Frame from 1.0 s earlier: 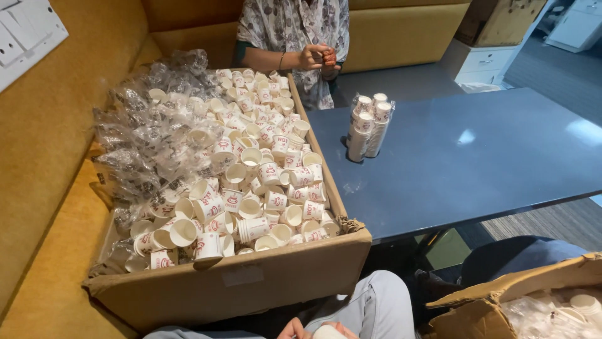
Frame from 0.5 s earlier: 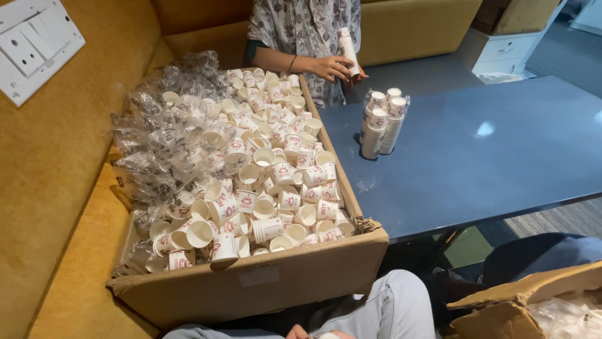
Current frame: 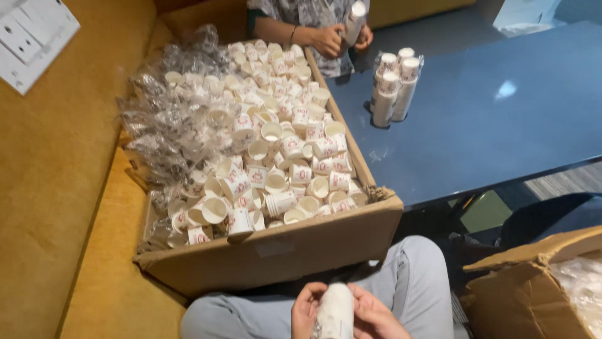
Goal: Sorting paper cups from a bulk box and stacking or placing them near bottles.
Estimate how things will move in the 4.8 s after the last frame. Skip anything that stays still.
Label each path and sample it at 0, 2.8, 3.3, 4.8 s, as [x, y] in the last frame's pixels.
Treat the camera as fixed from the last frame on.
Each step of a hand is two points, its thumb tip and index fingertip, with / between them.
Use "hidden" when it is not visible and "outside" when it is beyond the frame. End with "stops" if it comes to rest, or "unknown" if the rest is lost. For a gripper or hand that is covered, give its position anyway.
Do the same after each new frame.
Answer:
plastic-wrapped stack of paper cups: [335, 314] [411, 109] [399, 107] [399, 107]
right hand: [356, 302]/[336, 292] [395, 130]/[412, 122] [373, 146]/[388, 127] [274, 196]/[272, 195]

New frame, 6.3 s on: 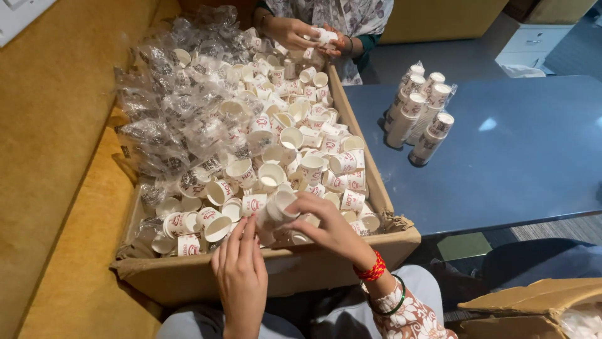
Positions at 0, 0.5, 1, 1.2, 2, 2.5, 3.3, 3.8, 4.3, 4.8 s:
unwrapped stack of paper cups: [277, 210] [297, 196] [276, 227] [274, 241] [269, 252] [249, 254] [249, 272] [245, 289] [273, 286] [281, 270]
left hand: [256, 242]/[251, 215] [273, 240]/[248, 227] [285, 248]/[258, 231] [286, 255]/[252, 230] [285, 255]/[255, 224] [271, 256]/[244, 229] [270, 276]/[245, 240] [268, 292]/[240, 254] [293, 296]/[247, 238] [301, 281]/[267, 228]
right hand: [290, 225]/[289, 214] [311, 192]/[306, 201] [298, 216]/[292, 221] [297, 221]/[279, 216] [311, 219]/[304, 210] [277, 244]/[256, 222] [272, 227]/[262, 221] [271, 223]/[259, 219] [291, 262]/[281, 234] [314, 181]/[317, 172]

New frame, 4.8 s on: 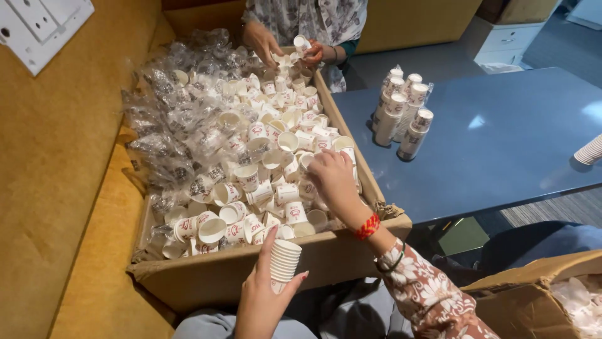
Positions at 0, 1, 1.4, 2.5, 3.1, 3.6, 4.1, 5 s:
unwrapped stack of paper cups: [283, 264] [267, 269] [282, 265] [279, 264] [277, 271] [262, 281] [269, 264] [255, 286]
left hand: [303, 273]/[268, 225] [283, 275]/[257, 235] [299, 269]/[271, 230] [296, 271]/[261, 233] [292, 277]/[266, 234] [283, 281]/[250, 246] [288, 265]/[257, 231] [259, 286]/[258, 271]
right hand: [308, 180]/[309, 172] [288, 209]/[282, 201] [296, 225]/[289, 200] [273, 218]/[267, 207] [285, 238]/[278, 244] [289, 226]/[297, 219] [384, 191]/[384, 211] [366, 239]/[365, 235]

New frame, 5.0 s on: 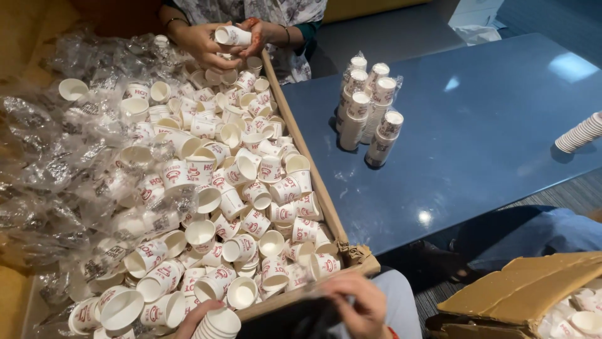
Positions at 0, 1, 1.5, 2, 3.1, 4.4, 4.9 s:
unwrapped stack of paper cups: [215, 326] outside outside [217, 337] [246, 334] outside [240, 333]
white printed paper cup: hidden hidden hidden hidden hidden [267, 271] [235, 298]
left hand: [221, 324]/[219, 307] outside/[221, 306] outside/[235, 294] outside/[208, 304] [269, 337]/[230, 294] outside/[220, 302] [260, 338]/[212, 293]
right hand: [330, 291]/[328, 287] [253, 220]/[257, 188] outside/[243, 315] [261, 285]/[261, 249] [290, 241]/[281, 220] [259, 284]/[246, 245] [249, 308]/[241, 290]

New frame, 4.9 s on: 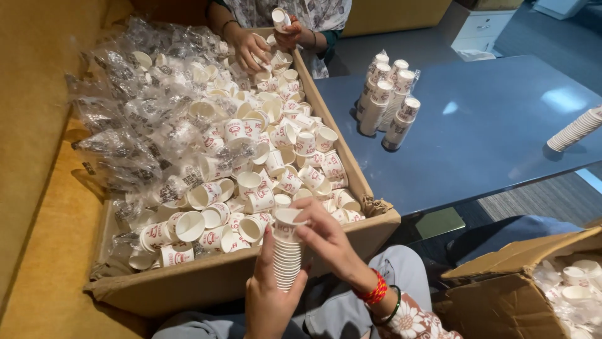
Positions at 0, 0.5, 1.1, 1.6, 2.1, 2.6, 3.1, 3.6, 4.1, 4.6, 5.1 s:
unwrapped stack of paper cups: [287, 260] [288, 253] [302, 268] [284, 261] [270, 258] [271, 258] [272, 259] [276, 251] [271, 256] [274, 253] [294, 259]
white printed paper cup: hidden [320, 217] [306, 228] hidden hidden hidden hidden hidden hidden hidden hidden
left hand: [303, 267]/[266, 225] [307, 258]/[276, 224] [318, 271]/[289, 234] [301, 265]/[274, 231] [286, 259]/[252, 230] [288, 259]/[254, 229] [289, 260]/[256, 228] [289, 265]/[267, 216] [287, 265]/[257, 224] [292, 261]/[259, 223] [305, 269]/[281, 241]
right hand: [301, 232]/[292, 220] [317, 220]/[320, 205] [302, 241]/[296, 214] [309, 210]/[292, 213] [280, 227]/[283, 216] [286, 211]/[286, 192] [292, 185]/[290, 184] [271, 221]/[247, 190] [260, 236]/[234, 228] [272, 211]/[267, 204] [283, 218]/[270, 232]

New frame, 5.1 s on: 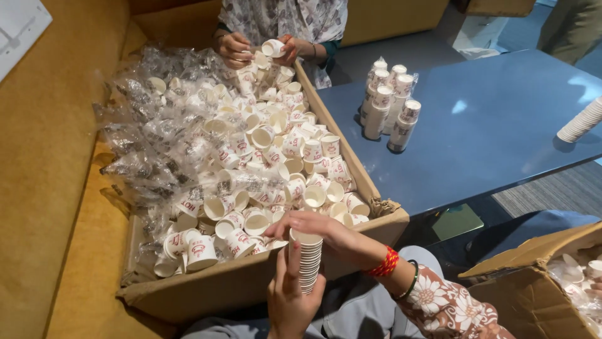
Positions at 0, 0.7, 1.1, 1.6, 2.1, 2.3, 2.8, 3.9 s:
plastic-wrapped stack of paper cups: [404, 126] [404, 126] [404, 126] [404, 126] [412, 147] stops
unwrapped stack of paper cups: [307, 260] [282, 256] [318, 269] [313, 269] [368, 276] [393, 279] [435, 216] [428, 150]
white printed paper cup: hidden [294, 190] [330, 230] hidden hidden hidden hidden hidden
left hand: [318, 270]/[293, 243] [298, 266]/[262, 231] [331, 289]/[300, 237] [320, 296]/[295, 254] unknown
right hand: [293, 220]/[281, 234] [297, 193]/[288, 170] [338, 226]/[315, 214] [393, 142]/[428, 123] [399, 170]/[420, 151] [419, 252]/[427, 212] [432, 225]/[432, 199] [422, 133]/[451, 113]

